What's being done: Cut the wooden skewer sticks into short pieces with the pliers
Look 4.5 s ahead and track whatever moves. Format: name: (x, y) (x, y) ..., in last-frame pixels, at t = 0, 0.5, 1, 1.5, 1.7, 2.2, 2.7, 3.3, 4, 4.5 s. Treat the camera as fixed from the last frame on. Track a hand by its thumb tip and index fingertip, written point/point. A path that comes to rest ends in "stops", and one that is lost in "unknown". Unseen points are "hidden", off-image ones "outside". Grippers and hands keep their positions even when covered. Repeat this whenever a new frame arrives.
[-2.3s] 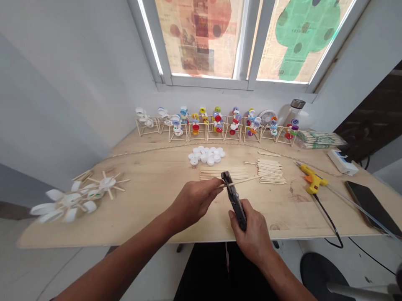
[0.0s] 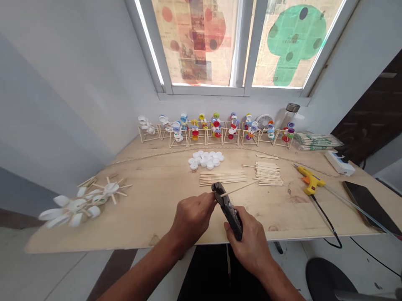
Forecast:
black cutting pliers: (229, 211) (228, 210) (229, 205) (231, 202) (231, 203) (230, 211) (229, 217) stops
long wooden skewer: (237, 189) (236, 190) (236, 185) (235, 182) (235, 183) (237, 190) (238, 196) stops
short wooden measuring stick: hidden hidden (215, 204) (218, 207) (218, 208) (212, 219) (206, 228) (202, 229) (202, 227) (203, 225)
left hand: (215, 201)/(215, 203) (212, 202)/(216, 199) (210, 200)/(219, 195) (215, 195)/(221, 188) (215, 195)/(221, 190) (211, 202)/(220, 199) (211, 209)/(219, 205) (211, 213)/(215, 215) (212, 212)/(214, 215) (212, 210)/(214, 214)
right hand: (230, 225)/(229, 218) (228, 226)/(227, 219) (228, 223)/(227, 217) (228, 219)/(230, 216) (228, 221)/(230, 217) (230, 226)/(229, 216) (230, 231)/(229, 221) stops

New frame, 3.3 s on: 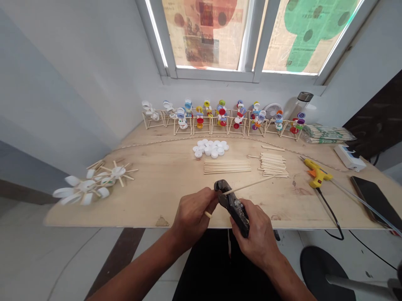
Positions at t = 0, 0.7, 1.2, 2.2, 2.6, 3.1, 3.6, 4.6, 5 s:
black cutting pliers: (234, 208) (233, 207) (233, 206) (230, 195) (231, 197) (233, 202) (232, 201) (231, 196) (232, 199)
long wooden skewer: (245, 187) (245, 187) (244, 184) (238, 174) (239, 174) (240, 180) (239, 180) (237, 174) (237, 178)
short wooden measuring stick: (207, 214) (207, 212) (208, 211) (214, 196) (217, 202) (213, 205) (213, 205) (215, 198) (210, 197)
left hand: (217, 200)/(220, 202) (218, 199)/(220, 202) (218, 196)/(220, 201) (219, 185)/(220, 185) (215, 187)/(221, 182) (219, 191)/(221, 195) (219, 191)/(221, 194) (215, 188)/(219, 187) (217, 190)/(220, 197)
right hand: (237, 222)/(234, 207) (236, 220)/(233, 208) (235, 220)/(234, 213) (230, 207)/(234, 208) (231, 210)/(234, 210) (234, 215)/(236, 211) (233, 213)/(236, 213) (230, 210)/(236, 214) (232, 214)/(236, 215)

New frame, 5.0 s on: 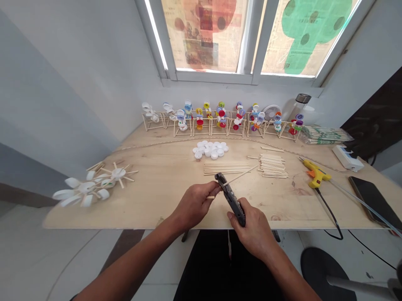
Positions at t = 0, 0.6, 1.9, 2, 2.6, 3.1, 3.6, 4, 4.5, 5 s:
black cutting pliers: (232, 200) (230, 195) (253, 191) (259, 193) (276, 197) (275, 199) (276, 197) (278, 198) (278, 198) (272, 199)
short wooden measuring stick: (210, 197) (209, 193) (223, 170) (230, 166) (256, 173) (252, 172) (248, 167) (244, 162) (239, 156) hidden
cut wooden skewer piece: hidden hidden hidden hidden hidden (256, 159) (262, 152) (283, 151) hidden hidden
left hand: (217, 191)/(220, 198) (216, 185)/(218, 192) (229, 170)/(227, 177) (236, 166)/(233, 173) (255, 164)/(253, 160) (254, 166)/(251, 160) (261, 161)/(259, 158) (277, 160)/(279, 159) (242, 159)/(239, 164) (222, 177)/(221, 178)
right hand: (233, 214)/(237, 215) (231, 208)/(235, 212) (243, 199)/(243, 204) (249, 198)/(247, 203) (265, 199)/(261, 201) (266, 201)/(261, 203) (267, 201)/(262, 203) (269, 202)/(263, 203) (267, 202)/(263, 204) (261, 203)/(258, 203)

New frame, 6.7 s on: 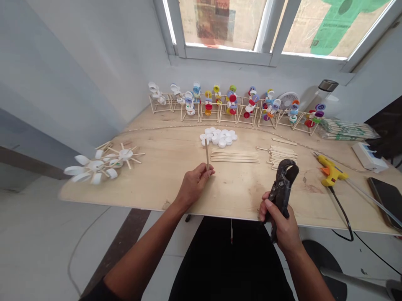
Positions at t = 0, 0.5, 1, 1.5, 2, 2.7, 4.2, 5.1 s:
black cutting pliers: (280, 194) (280, 193) (280, 193) (280, 193) (280, 194) (261, 189) (248, 190) (248, 189)
long wooden skewer: (207, 156) (209, 155) (208, 156) (207, 154) (209, 157) (216, 152) (251, 169) (252, 170)
left hand: (211, 172)/(214, 174) (212, 174)/(214, 174) (211, 174)/(212, 175) (211, 174)/(212, 174) (211, 176)/(211, 177) (210, 177)/(209, 180) (212, 180)/(219, 183) (219, 176)/(223, 181)
right hand: (266, 200)/(264, 199) (266, 201)/(263, 199) (266, 200)/(263, 198) (266, 200)/(263, 199) (265, 201)/(262, 199) (252, 205)/(251, 202) (241, 206)/(240, 200) (239, 203)/(240, 202)

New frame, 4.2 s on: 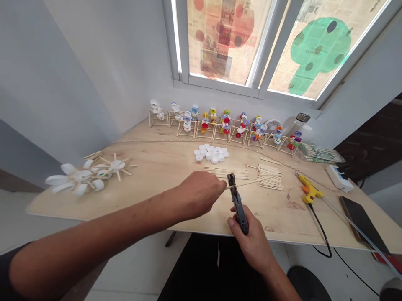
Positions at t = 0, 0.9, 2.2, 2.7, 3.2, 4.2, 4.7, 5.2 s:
short wooden measuring stick: (227, 188) (229, 187) (230, 185) (230, 183) (227, 183) (212, 188) (231, 197) (229, 196)
left hand: (206, 193)/(213, 196) (213, 190)/(216, 195) (213, 188)/(215, 194) (211, 187)/(215, 193) (212, 184)/(216, 189) (211, 188)/(214, 185) (224, 189)/(227, 186) (222, 188)/(224, 187)
right hand: (231, 219)/(231, 214) (230, 216)/(230, 216) (228, 212)/(231, 220) (227, 210)/(230, 218) (227, 208)/(230, 216) (227, 213)/(227, 218) (227, 218)/(227, 219) (226, 221)/(226, 223)

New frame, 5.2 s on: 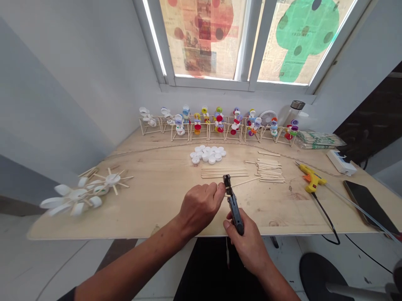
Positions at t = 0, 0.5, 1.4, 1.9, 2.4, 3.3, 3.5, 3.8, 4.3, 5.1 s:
black cutting pliers: (234, 205) (232, 212) (227, 210) (228, 207) (228, 213) (226, 206) (227, 207) (228, 210) (225, 203) (228, 208)
short wooden measuring stick: (226, 196) (222, 201) (214, 196) (215, 195) (211, 196) (214, 195) (214, 194) (212, 194) (212, 188) (212, 190)
left hand: (218, 190)/(221, 188) (213, 198)/(219, 197) (215, 197)/(215, 203) (213, 196)/(217, 193) (215, 200)/(211, 211) (212, 195)/(213, 195) (215, 196)/(217, 198) (217, 197)/(214, 208) (215, 192)/(214, 199) (218, 195)/(213, 207)

